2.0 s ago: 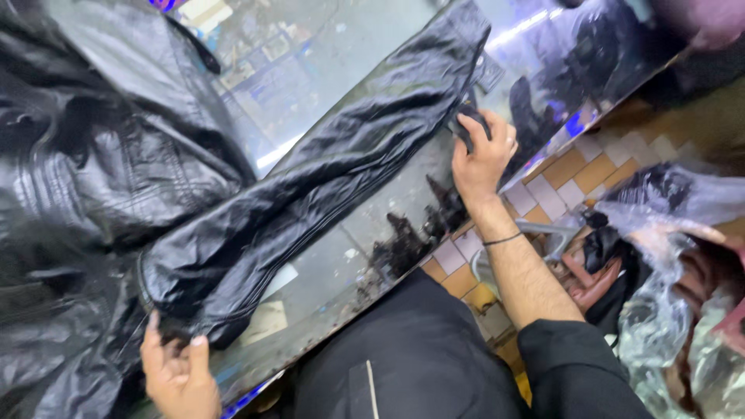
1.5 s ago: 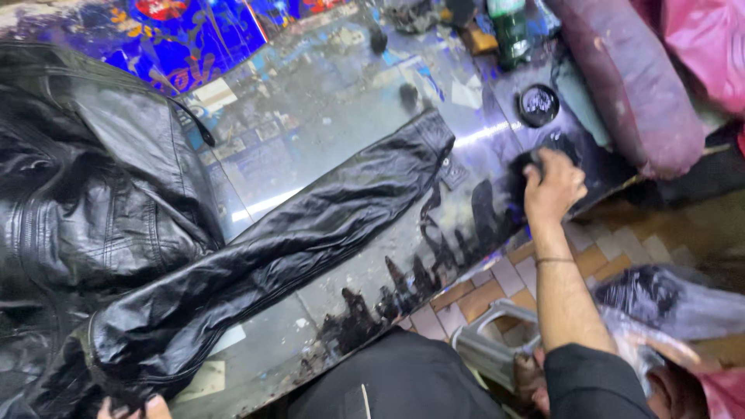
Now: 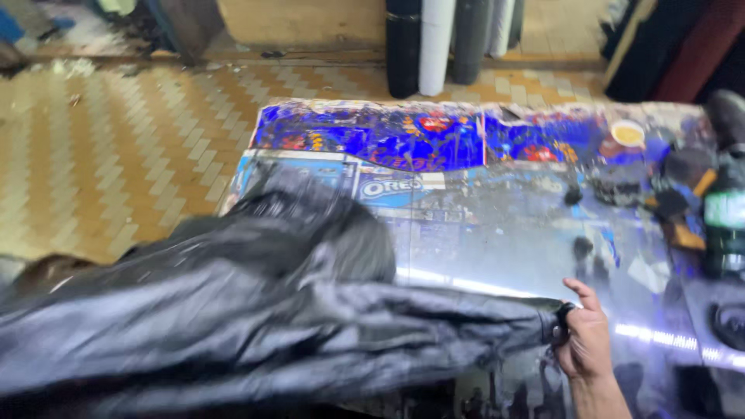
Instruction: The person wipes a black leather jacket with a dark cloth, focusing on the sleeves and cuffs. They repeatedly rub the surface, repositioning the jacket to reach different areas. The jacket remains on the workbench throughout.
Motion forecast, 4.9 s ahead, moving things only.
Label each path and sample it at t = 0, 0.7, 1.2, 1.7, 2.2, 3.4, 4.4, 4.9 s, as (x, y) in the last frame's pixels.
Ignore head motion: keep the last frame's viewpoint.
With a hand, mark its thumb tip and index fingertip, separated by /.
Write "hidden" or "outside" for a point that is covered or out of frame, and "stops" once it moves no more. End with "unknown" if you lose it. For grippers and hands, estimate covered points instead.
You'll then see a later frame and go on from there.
black leather jacket: (244, 308) (281, 275) (270, 266) (301, 274) (333, 253) (336, 251) (341, 254) (333, 258)
dark wiping cloth pad: hidden (668, 370) (668, 370) (668, 370) (647, 333) (565, 299) (706, 365) (556, 300)
left hand: (86, 281)/(55, 277) (320, 195)/(317, 187) (371, 305)/(377, 306) (337, 263)/(329, 271) (486, 350)/(491, 332) (501, 352)/(510, 338) stops
right hand: (569, 307)/(572, 285) (610, 379)/(601, 368) (571, 356)/(587, 341) (539, 345)/(549, 329) (643, 355)/(667, 344) (564, 344)/(545, 320) (692, 388)/(705, 377) (549, 345)/(532, 330)

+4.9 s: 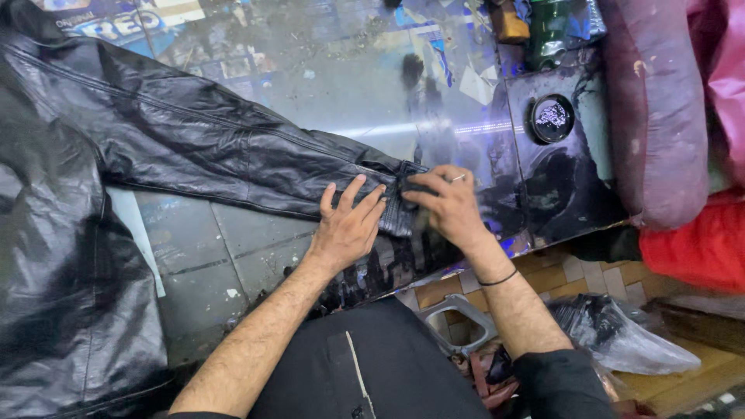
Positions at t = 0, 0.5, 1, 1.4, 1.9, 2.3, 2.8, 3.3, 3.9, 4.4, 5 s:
black leather jacket: (87, 169) (79, 194) (89, 199) (100, 194) (92, 198) (100, 190) (92, 184) (98, 174) (96, 178) (96, 179) (94, 172)
dark wiping cloth pad: (416, 185) (410, 212) (436, 208) (463, 213) (428, 194) (439, 212) (430, 177) (434, 212) (417, 197) (446, 189) (436, 164)
left hand: (376, 220)/(382, 201) (372, 216)/(384, 187) (370, 231)/(383, 202) (387, 213)/(381, 199) (384, 217)/(380, 206) (372, 239)/(382, 220) (371, 246)/(380, 225) stops
right hand: (425, 203)/(407, 192) (417, 228)/(400, 217) (429, 229)/(421, 211) (443, 227)/(446, 211) (426, 214)/(419, 194) (427, 228)/(421, 210) (423, 199)/(412, 187) (440, 224)/(428, 209) (417, 208)/(411, 190) (429, 206)/(429, 188) (422, 186)/(416, 167)

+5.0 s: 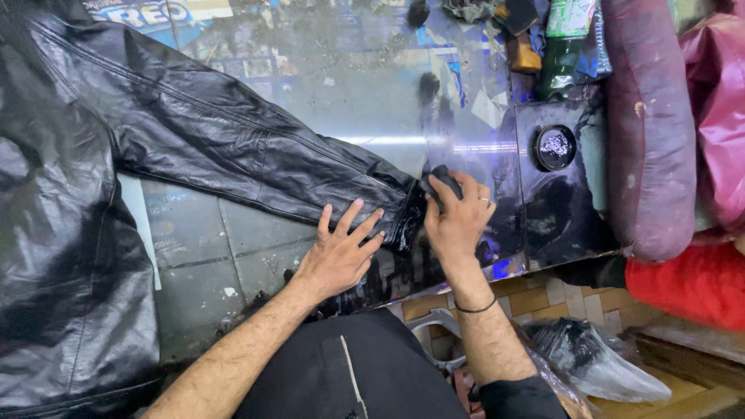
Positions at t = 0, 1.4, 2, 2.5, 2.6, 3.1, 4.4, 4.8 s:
black leather jacket: (99, 169) (233, 142) (93, 138) (101, 146) (105, 148) (78, 139) (61, 119) (57, 123)
dark wiping cloth pad: (441, 185) (611, 180) (546, 236) (514, 259) (502, 270) (406, 280) (389, 223) (388, 220)
left hand: (370, 260)/(379, 237) (378, 270)/(389, 236) (360, 254)/(372, 227) (335, 229)/(346, 205) (333, 225)/(344, 204) (341, 208)/(355, 198) (344, 172)/(354, 165) (319, 200)/(334, 186)
right hand: (425, 206)/(421, 187) (594, 190)/(607, 175) (537, 242)/(541, 231) (503, 257)/(519, 249) (483, 264)/(502, 257) (406, 291)/(430, 284) (386, 237)/(421, 216) (387, 236)/(425, 213)

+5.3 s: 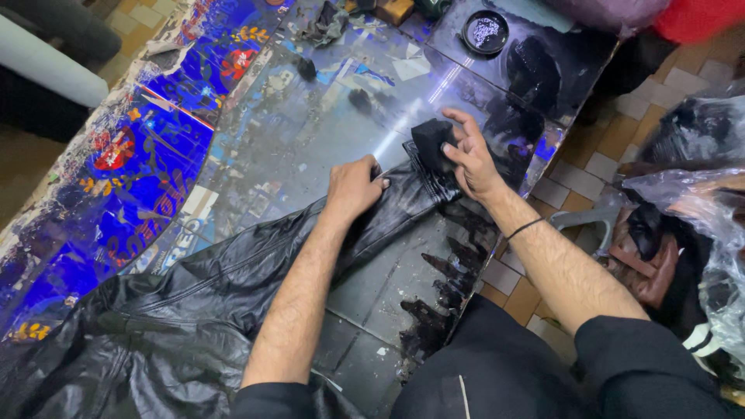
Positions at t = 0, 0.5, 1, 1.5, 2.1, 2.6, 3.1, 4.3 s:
black leather jacket: (233, 320) (219, 328) (234, 329) (247, 332) (252, 327) (255, 324) (254, 321) (252, 316)
dark wiping cloth pad: (433, 143) (430, 172) (395, 156) (389, 150) (383, 161) (382, 164) (389, 157) (410, 169)
left hand: (387, 184)/(375, 173) (375, 178)/(370, 171) (388, 208)/(366, 186) (392, 206)/(368, 185) (390, 205)/(366, 186) (389, 204)/(357, 181) (377, 208)/(344, 179) (392, 216)/(366, 182)
right hand: (443, 150)/(445, 113) (436, 173)/(446, 140) (397, 175)/(392, 153) (386, 166)/(381, 154) (383, 164)/(381, 151) (386, 165)/(382, 152) (398, 161)/(382, 159) (424, 165)/(408, 167)

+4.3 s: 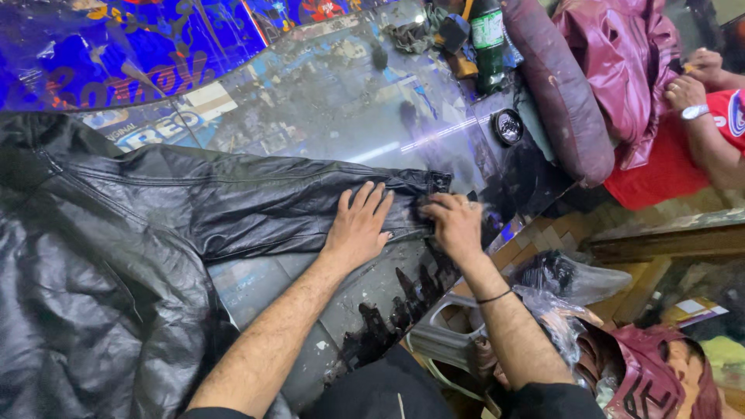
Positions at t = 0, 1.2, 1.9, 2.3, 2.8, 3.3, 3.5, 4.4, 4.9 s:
black leather jacket: (175, 244) (134, 243) (132, 253) (131, 243) (116, 222) (203, 193) (213, 193) (106, 244) (90, 288)
dark wiping cloth pad: (427, 209) (367, 223) (388, 198) (407, 201) (417, 194) (517, 171) (532, 133) (506, 182) (483, 198)
left hand: (389, 236)/(389, 193) (310, 234)/(319, 192) (310, 231)/(318, 188) (311, 230)/(325, 195) (323, 245)/(326, 209) (303, 249)/(294, 205) (303, 252)/(295, 208) (287, 237)/(277, 196) (273, 223)/(272, 191)
right hand: (441, 214)/(427, 207) (369, 231)/(365, 215) (392, 212)/(380, 201) (402, 213)/(391, 200) (419, 208)/(412, 193) (514, 174)/(520, 163) (526, 145)/(531, 131) (504, 189)/(504, 181) (471, 203)/(476, 189)

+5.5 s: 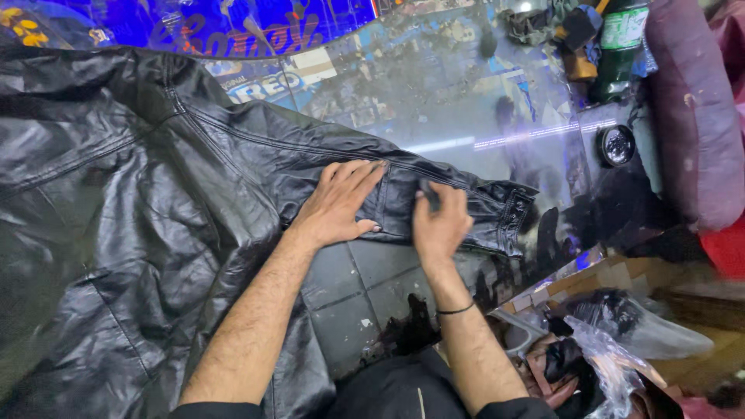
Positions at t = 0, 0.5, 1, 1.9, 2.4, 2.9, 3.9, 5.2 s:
black leather jacket: (227, 221) (212, 204) (208, 194) (222, 192) (220, 187) (226, 181) (241, 179) (314, 191)
dark wiping cloth pad: (430, 194) (388, 177) (464, 193) (404, 181) (377, 221) (380, 225) (487, 227) (496, 232)
left hand: (373, 230)/(381, 166) (366, 224)/(367, 152) (366, 222)/(367, 151) (366, 235)/(374, 153) (362, 236)/(373, 157) (357, 237)/(375, 160) (361, 239)/(376, 155) (379, 195)/(380, 165)
right hand: (417, 197)/(426, 185) (401, 184)/(407, 170) (445, 199)/(447, 184) (404, 200)/(390, 195) (388, 237)/(383, 220) (398, 244)/(391, 228) (467, 227)/(474, 214) (489, 244)/(485, 230)

